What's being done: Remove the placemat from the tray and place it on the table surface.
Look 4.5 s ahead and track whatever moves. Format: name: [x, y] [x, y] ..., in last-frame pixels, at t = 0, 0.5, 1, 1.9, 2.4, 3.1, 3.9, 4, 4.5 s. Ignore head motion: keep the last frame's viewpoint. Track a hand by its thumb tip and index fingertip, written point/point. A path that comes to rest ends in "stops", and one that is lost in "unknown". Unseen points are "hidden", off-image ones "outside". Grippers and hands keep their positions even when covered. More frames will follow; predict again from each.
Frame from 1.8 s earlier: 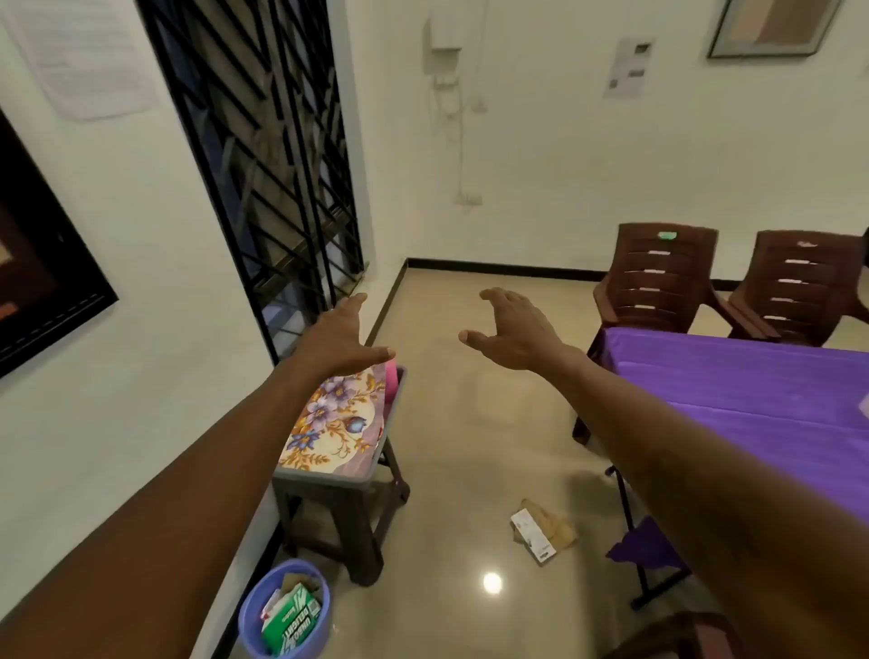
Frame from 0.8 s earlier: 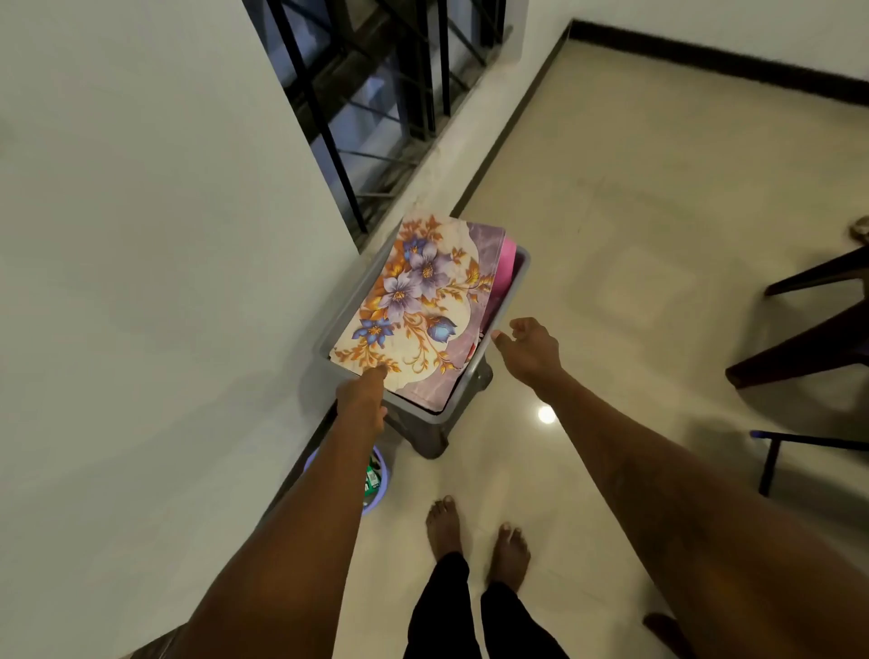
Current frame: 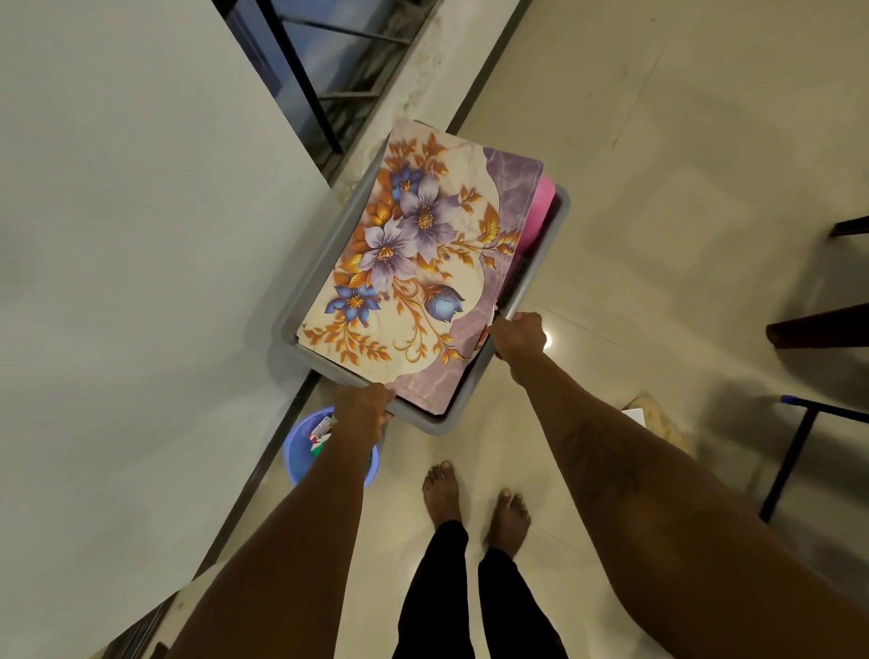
grey plastic tray: [426, 280] [431, 292] [513, 314] outside outside outside outside outside outside
floral placemat: [421, 264] [430, 272] [521, 291] outside outside outside outside outside outside
left hand: [396, 394]/[377, 395] [378, 401]/[345, 384] [395, 420]/[368, 387] outside outside outside outside outside outside
right hand: [490, 324]/[509, 324] [476, 355]/[496, 343] [544, 424]/[567, 405] outside outside outside outside outside outside

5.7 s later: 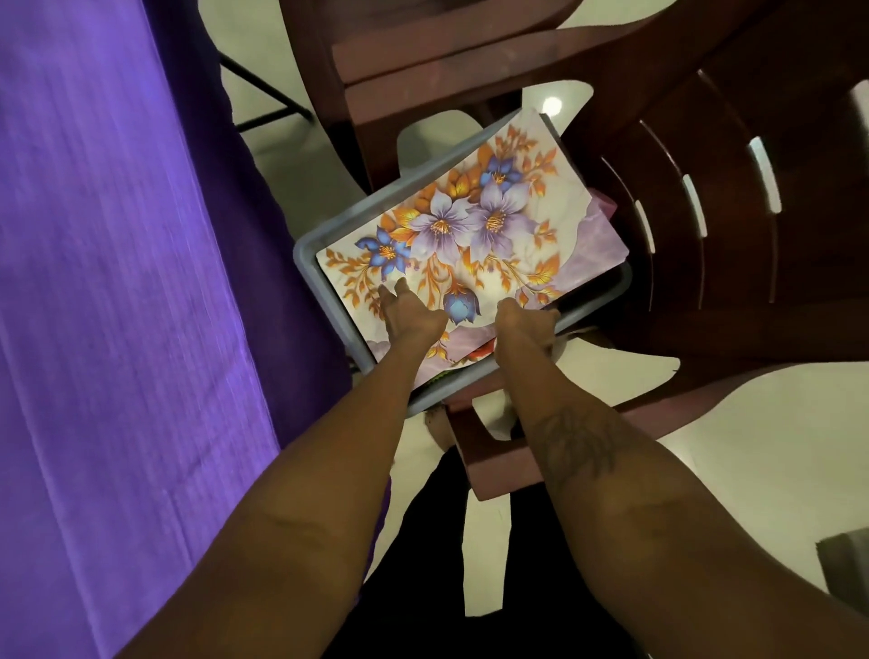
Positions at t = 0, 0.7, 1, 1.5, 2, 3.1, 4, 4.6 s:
floral placemat: [472, 247] [487, 261] [488, 271] [434, 306] [241, 461] [192, 395] [217, 410] [230, 407]
left hand: [441, 314]/[399, 280] [411, 314]/[394, 285] [348, 312]/[353, 297] [211, 359]/[258, 403] [0, 614]/[52, 630] outside outside outside
right hand: [502, 301]/[534, 313] [528, 279]/[548, 273] [565, 264]/[587, 246] [600, 280]/[579, 232] [207, 446]/[236, 416] [219, 431]/[244, 409] [243, 461]/[270, 441] [260, 462]/[280, 438]

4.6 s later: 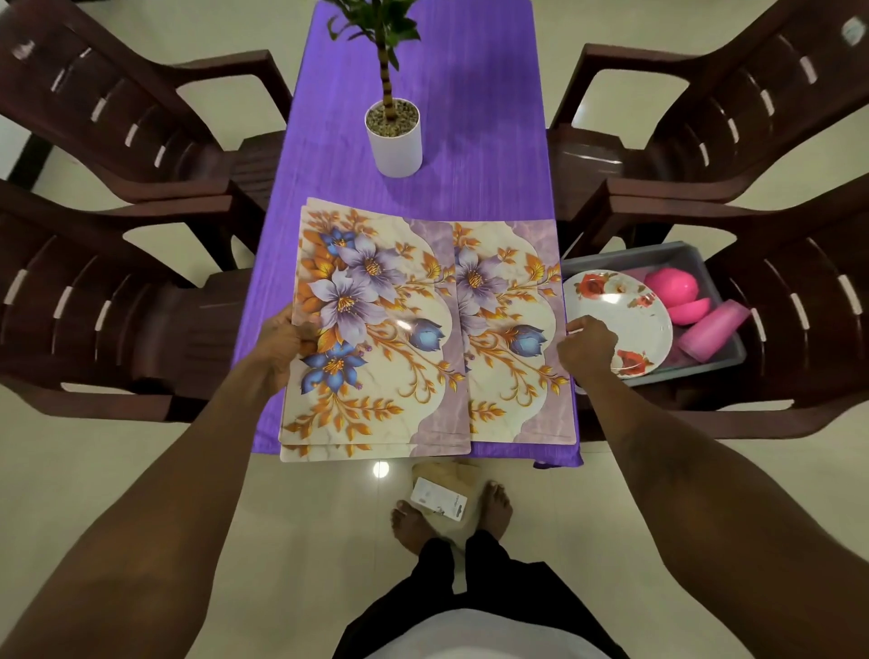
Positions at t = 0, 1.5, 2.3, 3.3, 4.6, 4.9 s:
floral placemat: [380, 329] [379, 334] [385, 328] [284, 324] [275, 332] [280, 334]
floral placemat: hidden hidden hidden [136, 308] [111, 322] [113, 327]
left hand: [323, 322]/[326, 311] [324, 321]/[328, 314] [319, 312]/[329, 308] [89, 291]/[94, 292] [68, 288]/[76, 303] [74, 291]/[78, 303]
right hand: [562, 338]/[573, 331] [561, 340]/[571, 333] [484, 316]/[485, 343] [380, 332]/[377, 337] [352, 350]/[380, 331] [355, 350]/[382, 331]

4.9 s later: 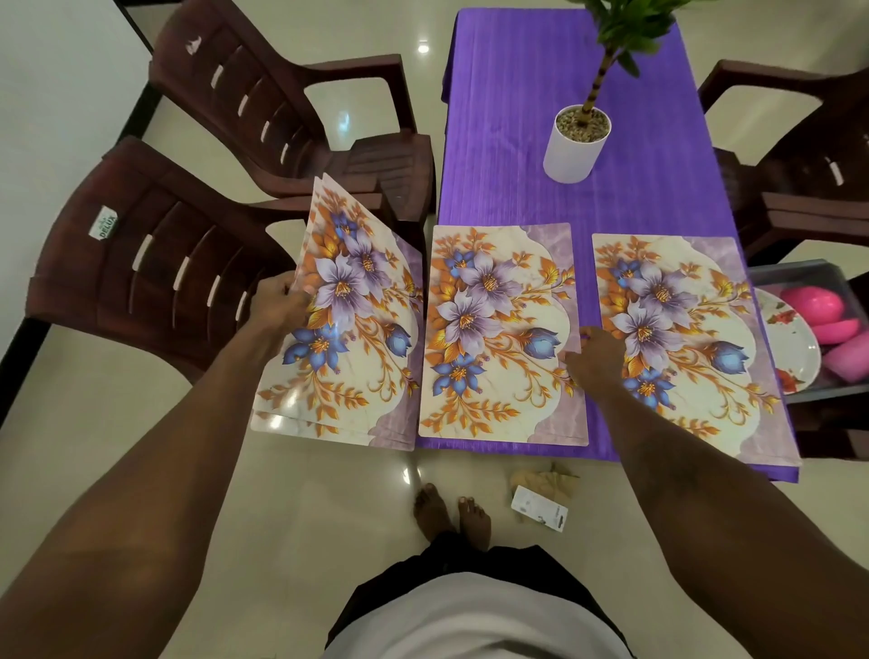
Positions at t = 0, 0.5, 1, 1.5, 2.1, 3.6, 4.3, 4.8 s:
floral placemat: [504, 332] [506, 333] [507, 335] [506, 335] [506, 337] [490, 257] stops
floral placemat: [348, 317] [346, 323] [346, 327] [345, 329] [340, 337] [92, 198] [59, 91] [61, 20]
left hand: [318, 280]/[321, 292] [325, 284]/[326, 296] [324, 285]/[324, 300] [324, 287]/[324, 302] [317, 295]/[317, 308] [19, 175]/[36, 179] [5, 50]/[26, 72] outside
right hand: [560, 352]/[582, 334] [565, 351]/[586, 337] [565, 354]/[585, 340] [565, 355]/[584, 344] [569, 340]/[569, 336] [166, 198]/[174, 204] [94, 96]/[106, 106] [80, 14]/[91, 34]

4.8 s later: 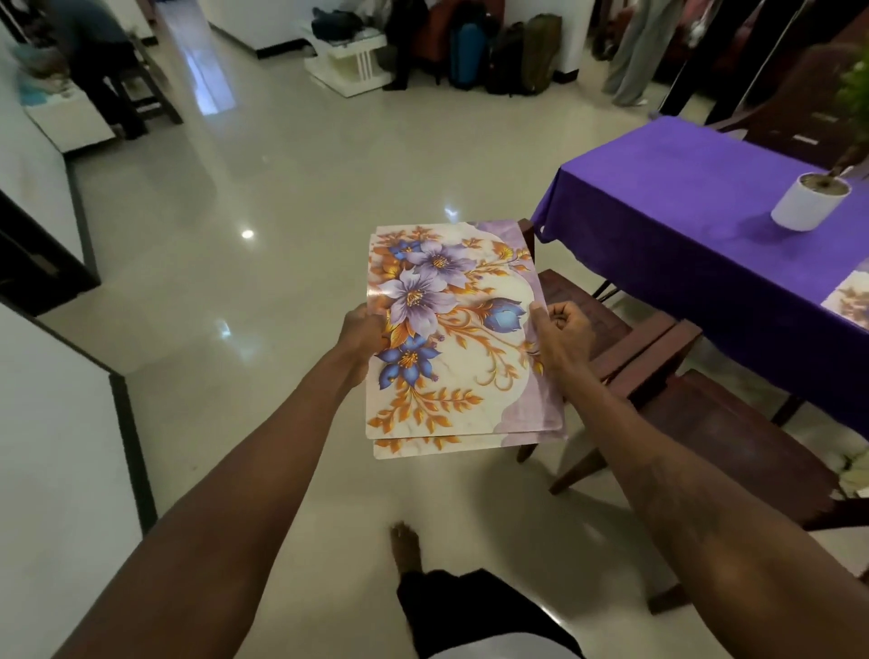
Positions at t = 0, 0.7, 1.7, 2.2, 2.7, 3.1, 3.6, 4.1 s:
floral placemat: [460, 327] [421, 221] [510, 136] [592, 122] [640, 159] [649, 172] [654, 174] [651, 159]
floral placemat: hidden hidden hidden [573, 90] [657, 94] [688, 107] [703, 113] [712, 109]
left hand: [386, 313]/[400, 314] [375, 191]/[386, 194] [489, 110]/[500, 108] [595, 86]/[595, 87] [673, 74]/[676, 78] [710, 84]/[709, 90] [726, 96]/[723, 99] [736, 88]/[735, 93]
right hand: [536, 302]/[541, 317] [472, 205]/[477, 216] [534, 154]/[537, 160] [602, 154]/[600, 159] [632, 171]/[628, 178] [634, 181]/[627, 188] [629, 171]/[628, 183] [628, 149]/[636, 166]

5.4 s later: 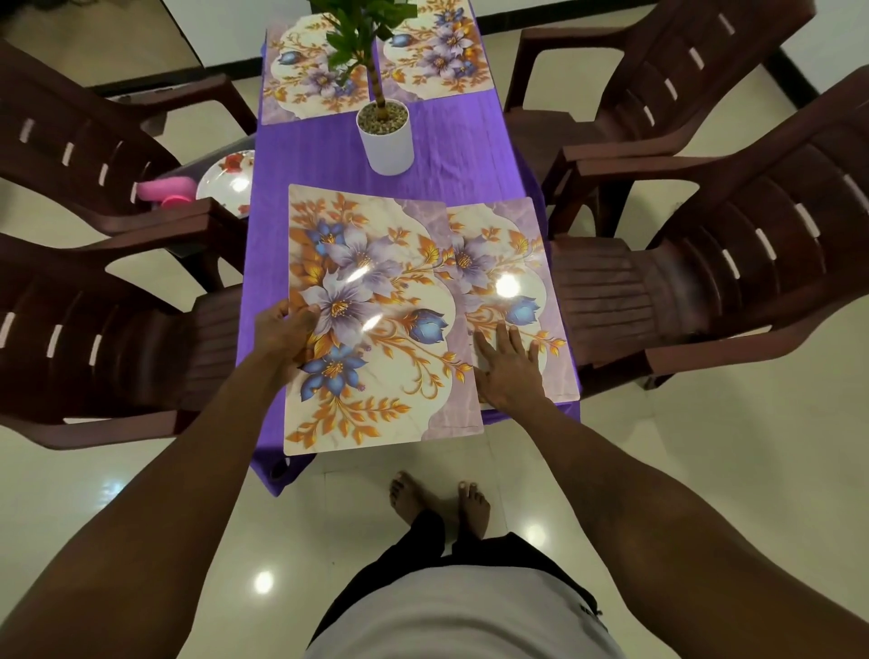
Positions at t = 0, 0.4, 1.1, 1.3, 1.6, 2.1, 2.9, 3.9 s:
floral placemat: [377, 315] [375, 322] [370, 319] [377, 315] [372, 319] [368, 320] [308, 337] [305, 324]
left hand: [316, 309]/[315, 314] [312, 314]/[311, 319] [307, 310]/[307, 314] [312, 307]/[314, 309] [308, 310]/[311, 312] [303, 311]/[304, 313] [246, 323]/[250, 330] [242, 348]/[238, 347]
right hand: [465, 366]/[482, 331] [465, 364]/[481, 329] [465, 361]/[478, 327] [465, 363]/[479, 328] [465, 362]/[481, 328] [466, 359]/[479, 330] [379, 341]/[390, 339] [375, 330]/[380, 338]

